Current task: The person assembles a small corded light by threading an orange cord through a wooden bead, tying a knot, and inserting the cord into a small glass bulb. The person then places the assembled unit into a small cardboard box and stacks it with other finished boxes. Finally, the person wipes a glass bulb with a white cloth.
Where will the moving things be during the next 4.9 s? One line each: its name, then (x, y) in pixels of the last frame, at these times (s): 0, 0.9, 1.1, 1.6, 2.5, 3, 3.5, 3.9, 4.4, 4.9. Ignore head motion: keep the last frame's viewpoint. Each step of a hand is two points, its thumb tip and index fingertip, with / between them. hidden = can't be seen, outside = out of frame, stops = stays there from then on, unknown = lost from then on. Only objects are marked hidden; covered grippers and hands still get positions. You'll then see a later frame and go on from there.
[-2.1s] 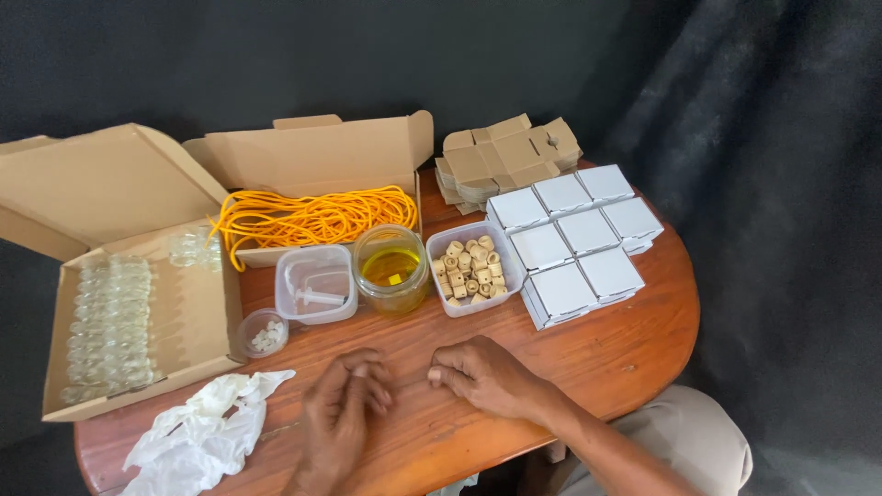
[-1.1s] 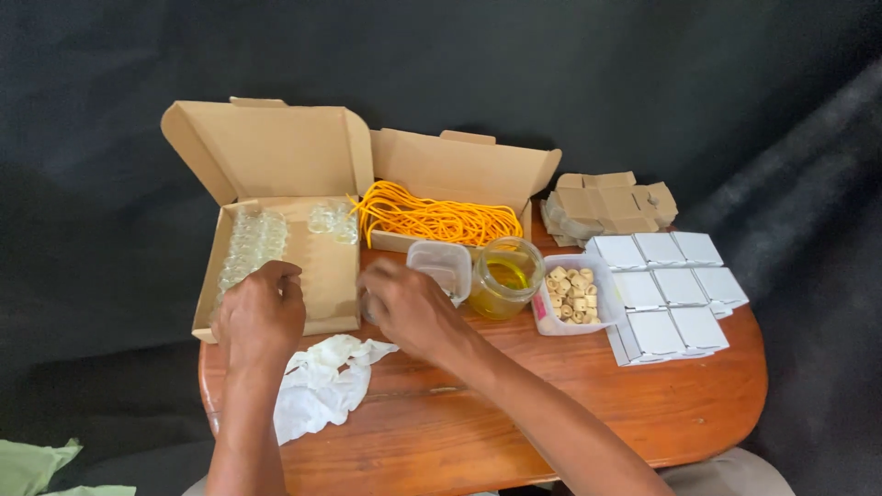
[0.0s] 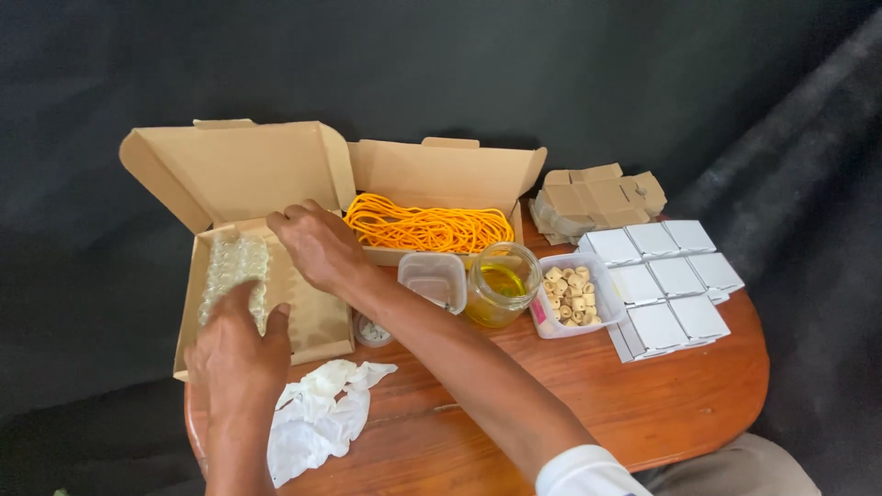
white cloth: (321, 416) (336, 423) (426, 423) (517, 421) (529, 429) (528, 411) (534, 417) (534, 421) (538, 423) (527, 420)
small clear glass bulb: hidden (342, 302) (421, 338) (483, 379) (488, 377) (492, 386) hidden hidden hidden hidden
left hand: (278, 309)/(257, 281) (337, 314)/(338, 294) (418, 346)/(423, 333) (482, 384)/(487, 373) (495, 385)/(495, 366) (504, 388)/(505, 364) (499, 391)/(497, 373) (499, 393)/(495, 372) (498, 410)/(499, 377) (490, 397)/(493, 368)
right hand: (303, 235)/(290, 241) (357, 454)/(365, 416) (441, 411)/(439, 409) (516, 388)/(506, 379) (527, 366)/(521, 378) (528, 364)/(533, 353) (526, 384)/(511, 367) (522, 385)/(517, 381) (527, 390)/(521, 394) (519, 396)/(512, 389)

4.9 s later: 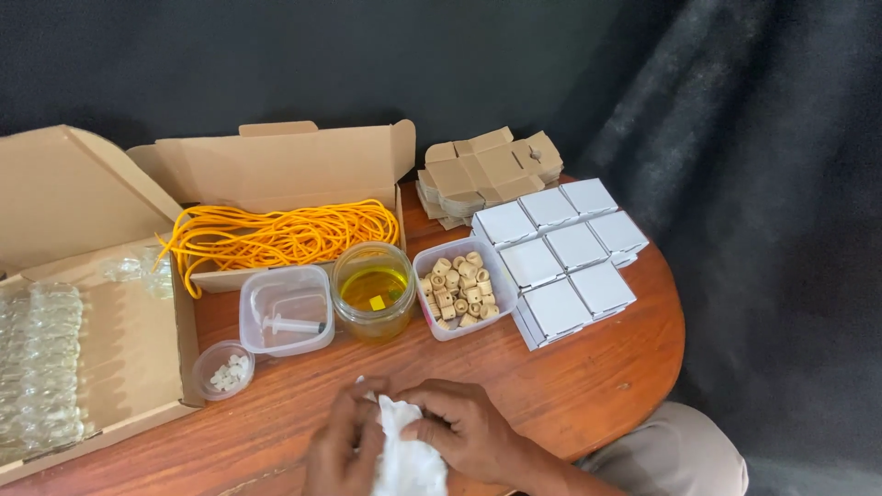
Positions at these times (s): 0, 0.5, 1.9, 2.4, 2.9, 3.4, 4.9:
white cloth: (407, 455) (423, 454) (413, 455) (422, 465) (426, 462) (427, 458) (418, 467)
left hand: (383, 421)/(387, 385) (401, 432)/(400, 396) (390, 423)/(387, 383) (395, 425)/(400, 394) (397, 429)/(401, 398) (401, 432)/(400, 397) (394, 434)/(398, 392)
right hand: (403, 422)/(400, 412) (409, 405)/(428, 424) (405, 414)/(420, 420) (408, 416)/(422, 422) (408, 408)/(421, 417) (412, 401)/(422, 415) (413, 425)/(429, 423)

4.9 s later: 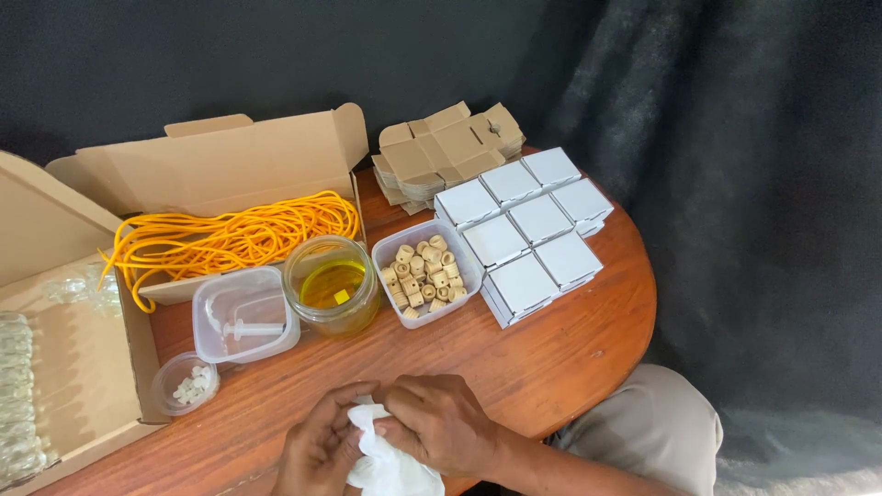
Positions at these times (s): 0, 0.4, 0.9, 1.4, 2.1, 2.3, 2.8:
white cloth: (389, 462) (389, 463) (408, 431) (399, 453) (398, 452) (393, 465) (379, 455)
left hand: (369, 429)/(371, 386) (372, 434)/(370, 381) (373, 427)/(352, 369) (365, 417)/(353, 369) (361, 422)/(355, 379) (361, 423)/(357, 382) (364, 429)/(344, 377)
right hand: (379, 421)/(399, 415) (380, 420)/(401, 421) (406, 361)/(410, 381) (381, 427)/(375, 392) (379, 438)/(367, 395) (368, 438)/(373, 420) (381, 423)/(376, 409)

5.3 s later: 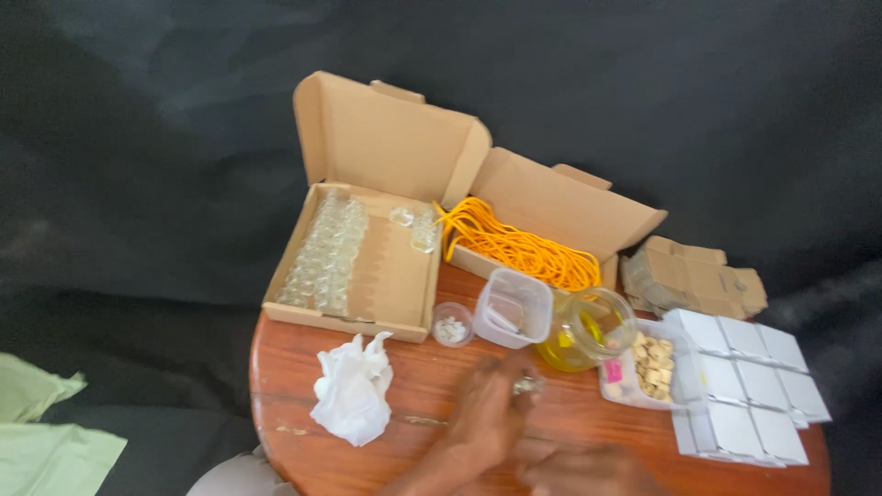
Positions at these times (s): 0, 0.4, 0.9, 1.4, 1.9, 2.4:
plastic syringe: (503, 320) (503, 320) (503, 286) (634, 286) (621, 285) hidden
left hand: (528, 395)/(532, 379) (504, 394)/(516, 372) (508, 400)/(525, 384) (536, 408)/(533, 376) (601, 316)/(590, 284) (592, 317)/(588, 304)
right hand: (556, 492)/(528, 453) (522, 307)/(526, 320) (521, 299)/(525, 298) (634, 293)/(627, 253) (626, 290)/(622, 288) (609, 304)/(626, 326)

